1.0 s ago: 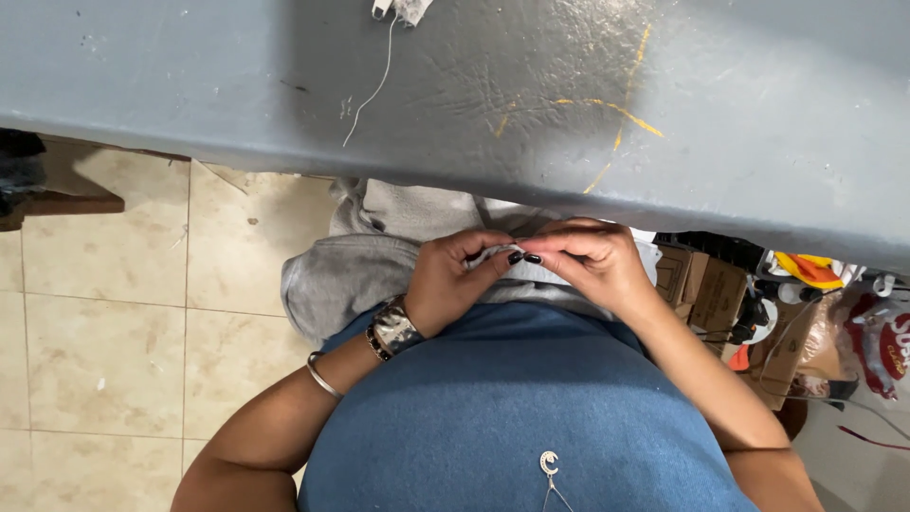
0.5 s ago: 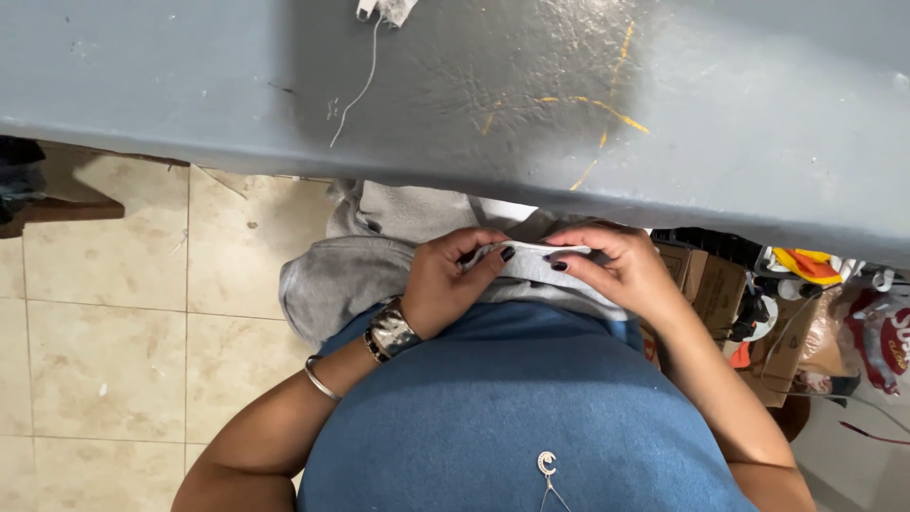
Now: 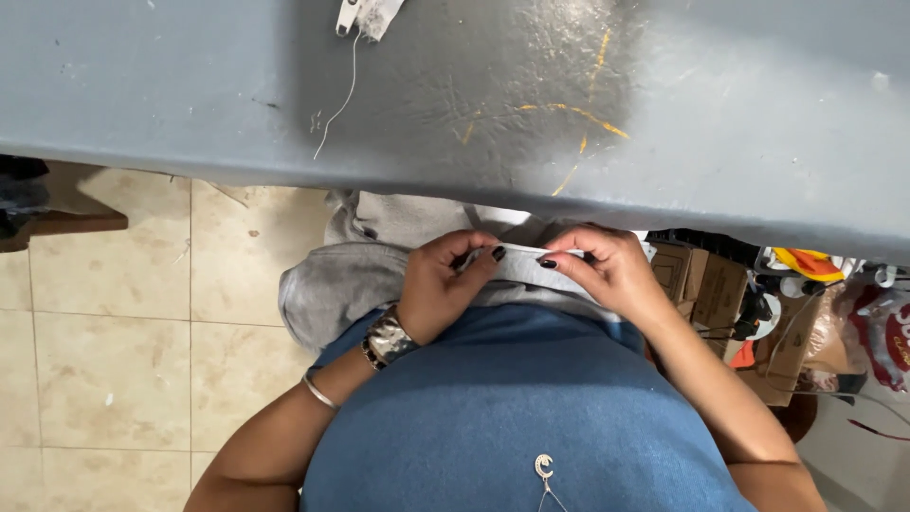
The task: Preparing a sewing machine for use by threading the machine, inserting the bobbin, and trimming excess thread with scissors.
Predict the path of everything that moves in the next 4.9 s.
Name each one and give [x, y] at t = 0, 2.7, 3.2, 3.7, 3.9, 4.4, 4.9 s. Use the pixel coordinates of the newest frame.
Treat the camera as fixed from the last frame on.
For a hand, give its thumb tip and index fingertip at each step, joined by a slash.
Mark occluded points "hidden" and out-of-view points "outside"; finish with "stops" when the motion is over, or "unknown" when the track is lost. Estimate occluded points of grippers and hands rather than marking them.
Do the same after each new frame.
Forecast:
gray zip hoodie: [387, 259] hidden hidden hidden outside hidden outside
right hand: [550, 263]/[549, 260] outside outside outside outside unknown

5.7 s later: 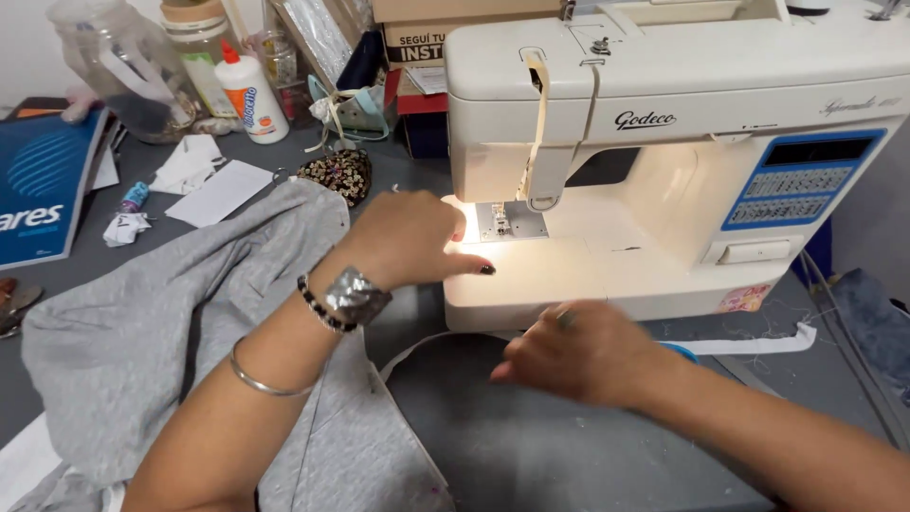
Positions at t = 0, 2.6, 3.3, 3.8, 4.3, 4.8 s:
white sewing machine extension table: [519, 282] [333, 231] stops
long white fabric strip: [725, 346] outside [133, 277] stops
blue-handled scissors: [680, 351] [511, 347] [451, 328] [170, 168] [177, 195] [183, 222]
left hand: [490, 261]/[449, 242] outside [400, 422]/[410, 288] [210, 195]/[170, 153] [209, 166]/[212, 150] [483, 283]/[480, 220]
right hand: [498, 363]/[521, 356] [535, 391]/[500, 375] [490, 300]/[496, 294] [518, 396]/[493, 349] [495, 410]/[493, 392] [495, 409]/[544, 403]

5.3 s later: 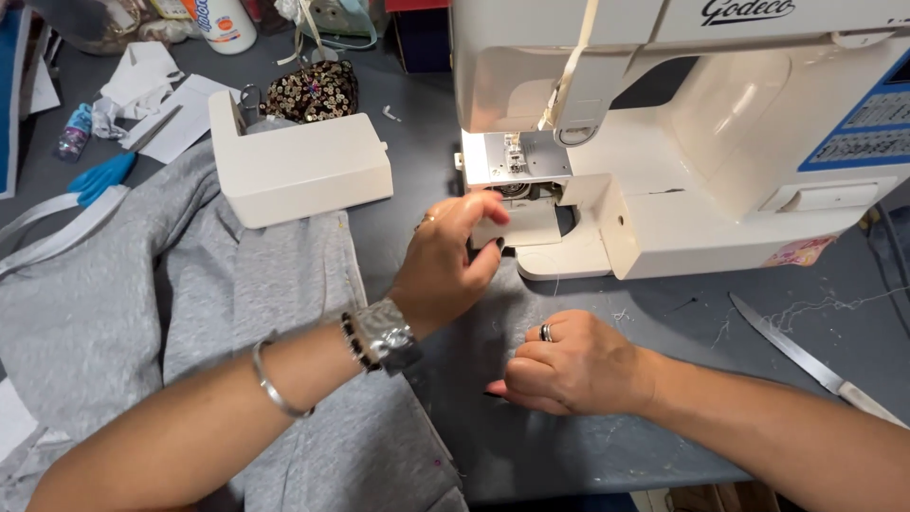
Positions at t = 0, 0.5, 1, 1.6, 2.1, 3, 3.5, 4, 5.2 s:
white-handled knife: [813, 363] [813, 363] [813, 363] [847, 414] outside [886, 382] stops
metal bobbin case: [515, 189] [515, 189] [507, 191] [502, 191] [506, 209] [537, 376] [442, 299] hidden [437, 309]
left hand: [486, 250]/[500, 224] [500, 242]/[496, 209] [497, 223]/[492, 203] [500, 203]/[495, 204] [506, 234]/[502, 232] [518, 377]/[528, 375] [424, 294]/[442, 295] [514, 344]/[513, 353] [292, 74]/[296, 71]
right hand: [490, 389]/[549, 380] [513, 403]/[552, 400] outside [887, 445]/[892, 425] outside [720, 327]/[718, 319] [721, 321]/[717, 314] [557, 340]/[550, 322] [527, 348]/[517, 324]

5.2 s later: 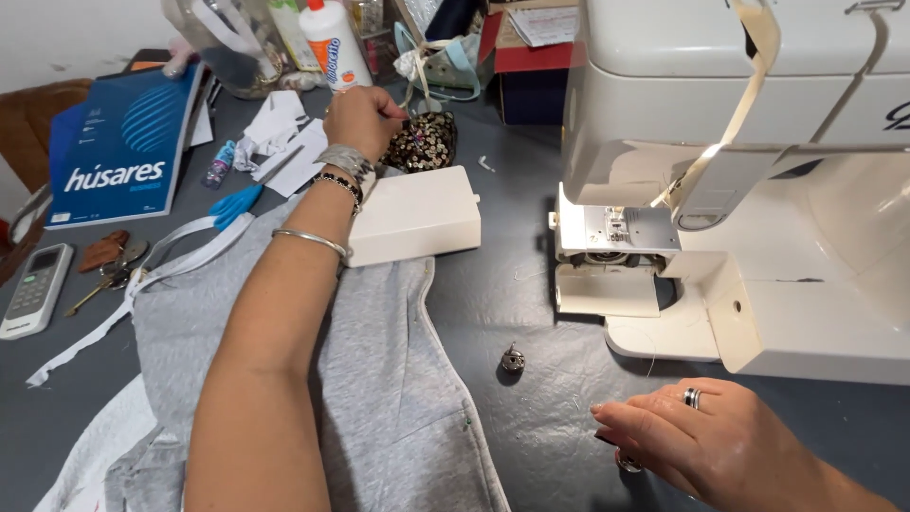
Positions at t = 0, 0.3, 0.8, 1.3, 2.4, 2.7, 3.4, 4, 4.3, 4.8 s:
small metal bobbin: [628, 461] [628, 461] [628, 461] [636, 484] [611, 456] [608, 461] [599, 446] [602, 440] [604, 436] hidden
left hand: [397, 121]/[402, 118] [395, 135]/[405, 135] [468, 165]/[483, 152] [580, 355]/[586, 336] [624, 303]/[625, 218] [628, 310]/[641, 217] [654, 348]/[667, 230] [607, 315]/[636, 275] [615, 323]/[644, 290] [603, 300]/[617, 286]
right hand: [612, 440]/[604, 412] [639, 418]/[635, 392] [653, 455]/[634, 419] outside/[622, 488] [622, 489]/[600, 457] [620, 485]/[609, 461] [601, 479]/[583, 446] [606, 477]/[580, 445] [608, 466]/[586, 434] [609, 468]/[589, 433]

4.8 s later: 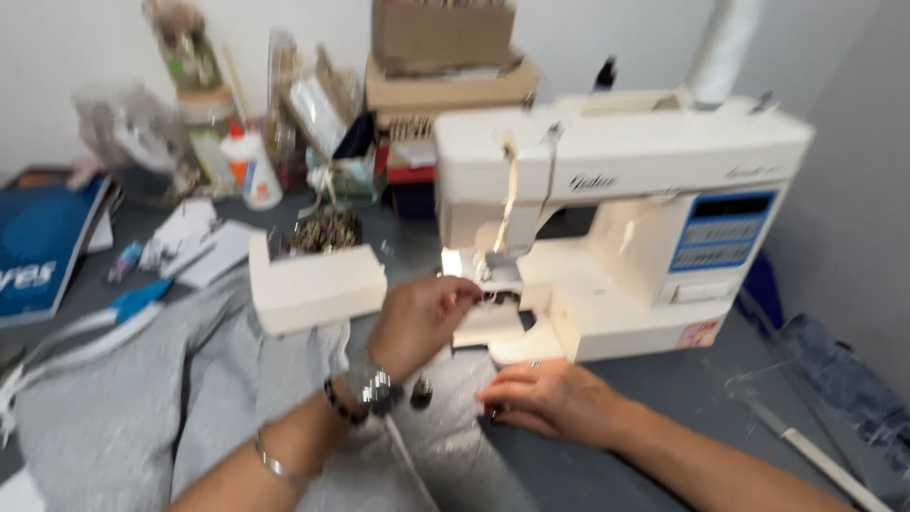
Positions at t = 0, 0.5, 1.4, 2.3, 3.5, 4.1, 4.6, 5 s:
blue-handled scissors: [159, 287] [159, 287] [159, 287] [159, 287] [159, 287] [136, 261] [174, 205] [531, 347]
left hand: [473, 302]/[480, 293] [458, 288]/[458, 254] [478, 319]/[483, 314] [453, 292]/[460, 289] [317, 203]/[316, 227] [148, 288]/[153, 296] [204, 244]/[195, 223] [521, 373]/[507, 360]
right hand: [495, 418]/[478, 398] [499, 414]/[481, 400] [505, 422]/[501, 408] [782, 414]/[774, 387] [498, 437]/[525, 427] [472, 449]/[508, 438] [477, 457]/[510, 438] [528, 397]/[526, 356]

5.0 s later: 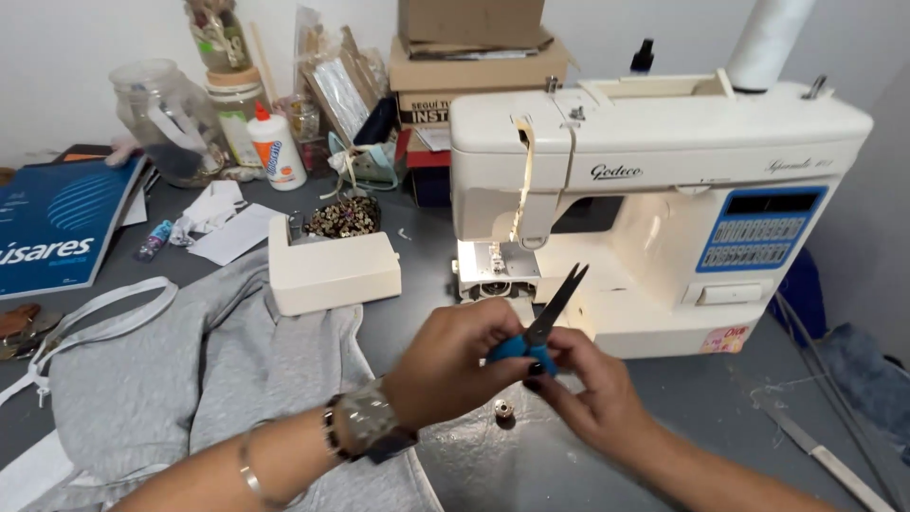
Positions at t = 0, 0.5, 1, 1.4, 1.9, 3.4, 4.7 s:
blue-handled scissors: [537, 334] [509, 321] [511, 338] [529, 338] [517, 333] [512, 311] [512, 319]
left hand: [525, 359]/[511, 346] [503, 318]/[531, 307] [515, 306]/[525, 283] [534, 288]/[534, 297] [521, 270]/[526, 285] [514, 257]/[524, 260] [515, 261]/[524, 267]
right hand: [532, 385]/[533, 344] [546, 359]/[531, 340] [533, 360]/[517, 358] [522, 384]/[506, 362] [514, 360]/[507, 360] [500, 340]/[514, 345] [497, 349]/[512, 350]

